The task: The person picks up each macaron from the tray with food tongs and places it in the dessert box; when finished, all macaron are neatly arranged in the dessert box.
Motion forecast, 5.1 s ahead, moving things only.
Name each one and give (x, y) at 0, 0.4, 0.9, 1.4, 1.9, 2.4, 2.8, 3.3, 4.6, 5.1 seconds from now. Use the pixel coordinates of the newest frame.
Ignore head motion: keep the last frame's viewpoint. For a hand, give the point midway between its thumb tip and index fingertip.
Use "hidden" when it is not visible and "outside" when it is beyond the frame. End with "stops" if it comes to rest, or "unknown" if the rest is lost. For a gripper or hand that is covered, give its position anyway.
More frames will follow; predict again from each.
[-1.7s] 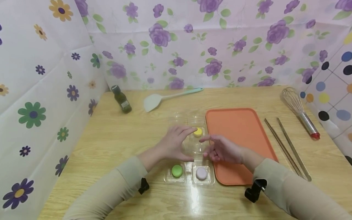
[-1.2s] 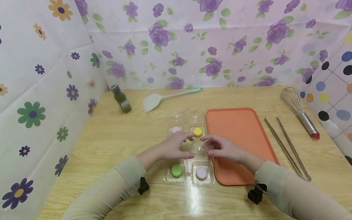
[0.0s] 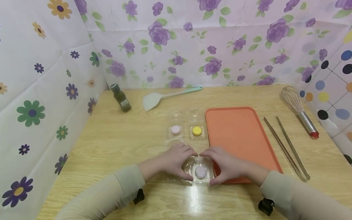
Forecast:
clear box base with lilac macaron: (201, 172) (201, 170) (201, 166) stops
left hand: (193, 165) (193, 167) (194, 163) (193, 163) (193, 162) (193, 163) (194, 163) (186, 153) (166, 145) (166, 141)
right hand: (202, 167) (202, 169) (203, 164) (204, 163) (204, 160) (205, 161) (206, 162) (199, 152) (178, 144) (180, 142)

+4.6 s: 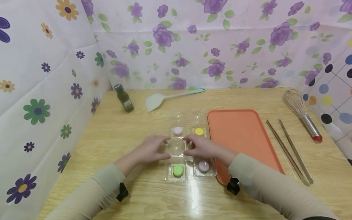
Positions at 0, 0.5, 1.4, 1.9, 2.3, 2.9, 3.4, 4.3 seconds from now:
clear plastic box lid: (176, 147) (176, 144) (177, 142) (177, 143) (177, 142) (176, 145) (176, 147) (176, 168)
left hand: (169, 146) (169, 142) (169, 141) (170, 141) (170, 140) (170, 144) (170, 146) (170, 166)
right hand: (181, 145) (183, 143) (182, 138) (181, 139) (180, 134) (178, 137) (179, 146) (177, 165)

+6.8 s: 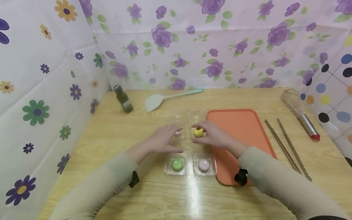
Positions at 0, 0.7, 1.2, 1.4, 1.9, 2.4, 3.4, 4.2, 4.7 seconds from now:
left hand: (181, 138) (191, 115) (190, 117) (190, 117) (190, 117) (190, 109) (190, 109) (192, 112) (194, 116)
right hand: (191, 133) (200, 114) (199, 115) (199, 116) (198, 116) (199, 108) (201, 103) (201, 107) (202, 109)

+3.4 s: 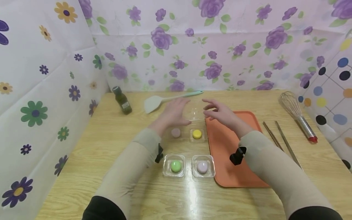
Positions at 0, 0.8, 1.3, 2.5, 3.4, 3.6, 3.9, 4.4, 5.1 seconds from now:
clear plastic box lid: (196, 112) (196, 117) (196, 119) (198, 126) (198, 132) stops
left hand: (188, 111) (191, 114) (193, 118) (193, 123) (192, 131) (192, 133) (192, 131) (191, 128) (171, 118)
right hand: (200, 105) (200, 108) (200, 111) (199, 125) (200, 132) (199, 132) (199, 132) (198, 128) (184, 118)

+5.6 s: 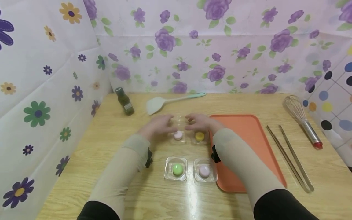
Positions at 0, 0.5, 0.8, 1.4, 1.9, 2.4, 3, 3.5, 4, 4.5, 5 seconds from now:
clear plastic box lid: (180, 122) (181, 116) (180, 118) (179, 119) (176, 118) (178, 121) (179, 121) (181, 121) (180, 127) (179, 132) (178, 134)
left hand: (174, 122) (174, 118) (173, 118) (172, 118) (169, 115) (171, 118) (174, 118) (175, 119) (175, 125) (174, 131) (173, 133)
right hand: (184, 122) (185, 119) (185, 122) (184, 121) (182, 114) (181, 113) (183, 117) (182, 120) (180, 127) (179, 132) (178, 134)

